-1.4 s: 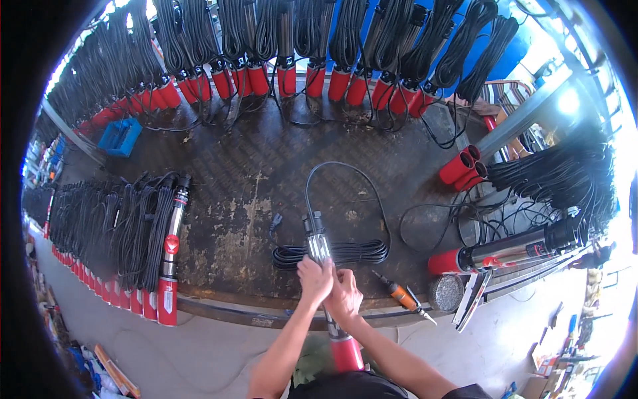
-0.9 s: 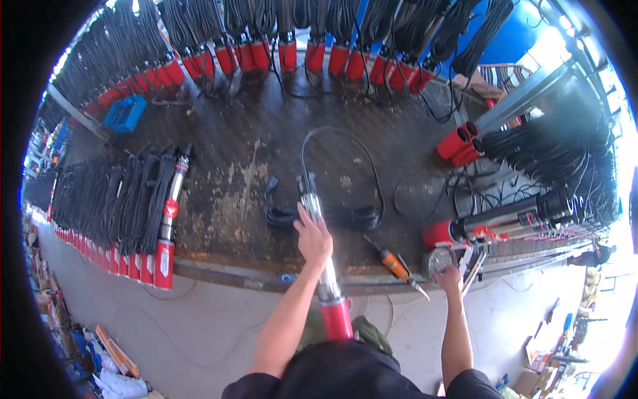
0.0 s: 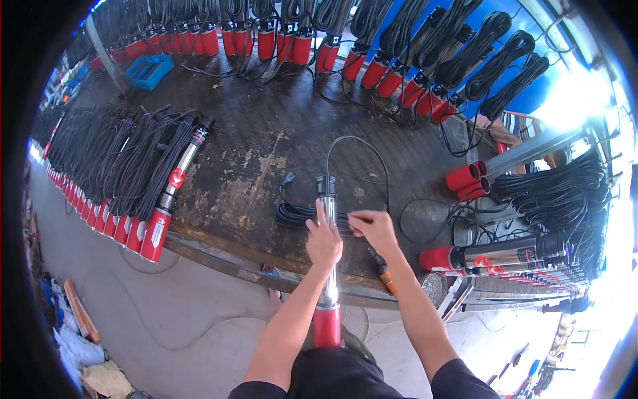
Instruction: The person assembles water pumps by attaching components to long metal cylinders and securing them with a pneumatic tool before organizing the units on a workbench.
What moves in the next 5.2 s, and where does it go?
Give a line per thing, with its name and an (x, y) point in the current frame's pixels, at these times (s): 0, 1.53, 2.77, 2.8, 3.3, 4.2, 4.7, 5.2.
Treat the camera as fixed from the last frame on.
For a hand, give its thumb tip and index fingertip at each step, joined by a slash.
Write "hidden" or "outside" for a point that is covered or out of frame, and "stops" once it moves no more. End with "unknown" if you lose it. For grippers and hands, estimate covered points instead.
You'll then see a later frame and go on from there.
orange pneumatic screwdriver: (387, 276) hidden (384, 237) (380, 229) (378, 189) (379, 188) (376, 194) (373, 192)
right hand: (353, 221)/(351, 218) (333, 202)/(333, 198) (374, 215)/(381, 203) (371, 207)/(383, 195) (356, 181)/(360, 175) (358, 183)/(362, 175) (354, 185)/(356, 182) (352, 184)/(357, 176)

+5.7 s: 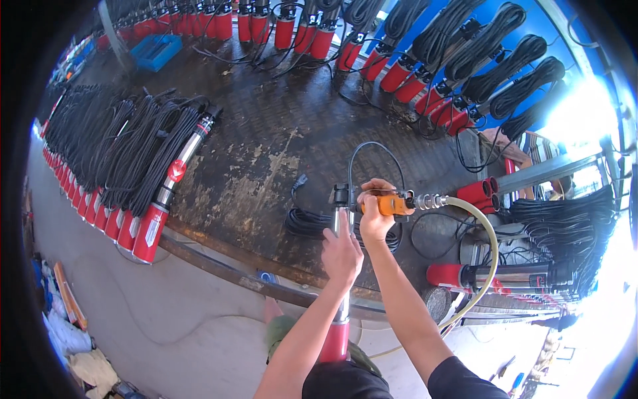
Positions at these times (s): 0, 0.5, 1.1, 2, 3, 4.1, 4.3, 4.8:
orange pneumatic screwdriver: (390, 204) (386, 196) (389, 217) (426, 382) (461, 352) (403, 348) (404, 346) (390, 325)
left hand: (352, 238)/(340, 212) (357, 236)/(334, 220) (351, 231)/(330, 217) (428, 295)/(425, 295) (398, 303)/(398, 309) (339, 312)/(347, 317) (338, 312)/(345, 317) (336, 306)/(341, 305)
right hand: (368, 194)/(371, 182) (362, 192)/(365, 186) (373, 206)/(379, 199) (430, 378)/(429, 378) (456, 336)/(460, 334) (385, 339)/(391, 332) (385, 338)/(393, 331) (374, 314)/(382, 309)

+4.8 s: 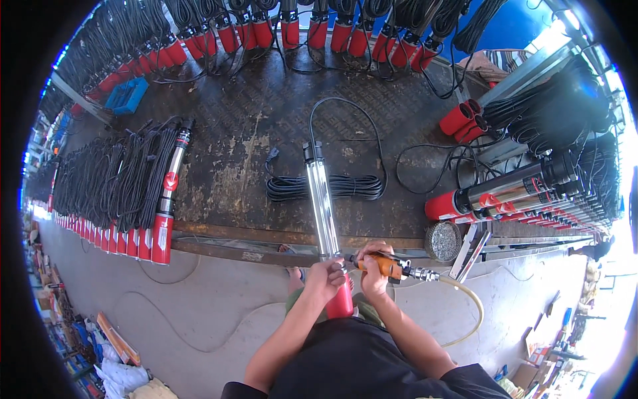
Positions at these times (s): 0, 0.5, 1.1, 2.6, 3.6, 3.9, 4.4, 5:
steel water pump with red base: (325, 227) (326, 228) (329, 232) (323, 235) (195, 183) (170, 182) (206, 168) (206, 168)
coiled black power cable: (329, 187) (329, 187) (329, 187) (329, 187) (323, 186) (280, 151) (157, 114) (163, 168)
orange pneumatic screwdriver: (384, 266) (383, 259) (407, 277) (410, 251) hidden hidden hidden (406, 250)
left hand: (334, 261)/(340, 259) (310, 261)/(316, 261) (338, 262)/(344, 266) (341, 259)/(314, 251) (217, 215)/(201, 202) (205, 210)/(187, 196) (186, 174)/(198, 174) (204, 235)/(200, 231)
right hand: (366, 258)/(371, 251) (363, 252)/(369, 246) (386, 267)/(393, 256) (416, 241)/(397, 236) (342, 198)/(334, 172) (320, 174)/(315, 149) (175, 132)/(179, 106) (291, 241)/(295, 220)

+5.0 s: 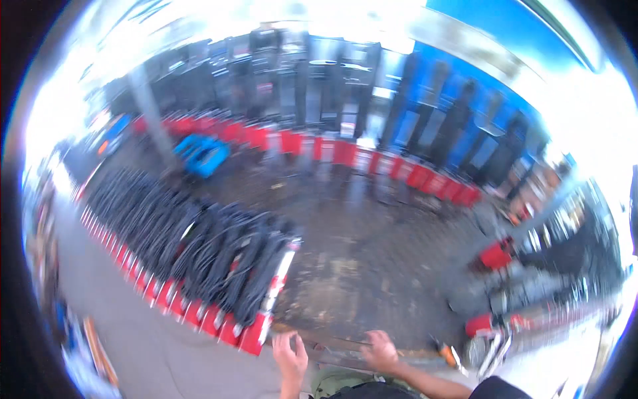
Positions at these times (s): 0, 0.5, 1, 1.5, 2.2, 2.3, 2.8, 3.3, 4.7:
steel water pump with red base: (518, 316) (518, 316) (520, 299) (489, 306) (456, 365) (447, 366) (424, 378) (407, 381) (366, 390)
coiled black power cable: hidden (583, 246) (583, 246) (583, 246) (562, 219) (559, 219) (471, 252) (383, 306) (383, 306)
left hand: (297, 339)/(293, 335) (536, 308)/(538, 304) (565, 284)/(569, 278) (531, 290)/(534, 279) outside/(521, 391) outside/(517, 396) outside outside outside
right hand: (363, 349)/(368, 333) (425, 347)/(429, 336) (450, 363)/(457, 355) (468, 338)/(473, 335) (543, 232)/(557, 236) (547, 236)/(559, 236) (527, 285)/(536, 259) (459, 292)/(458, 277) (410, 338)/(389, 345)

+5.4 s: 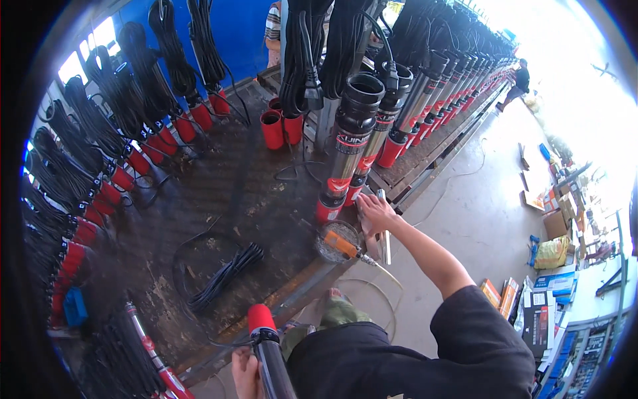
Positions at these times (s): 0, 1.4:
left hand: (251, 355)/(250, 353) (259, 332)/(259, 334)
right hand: (369, 236)/(361, 196) (372, 220)/(370, 197)

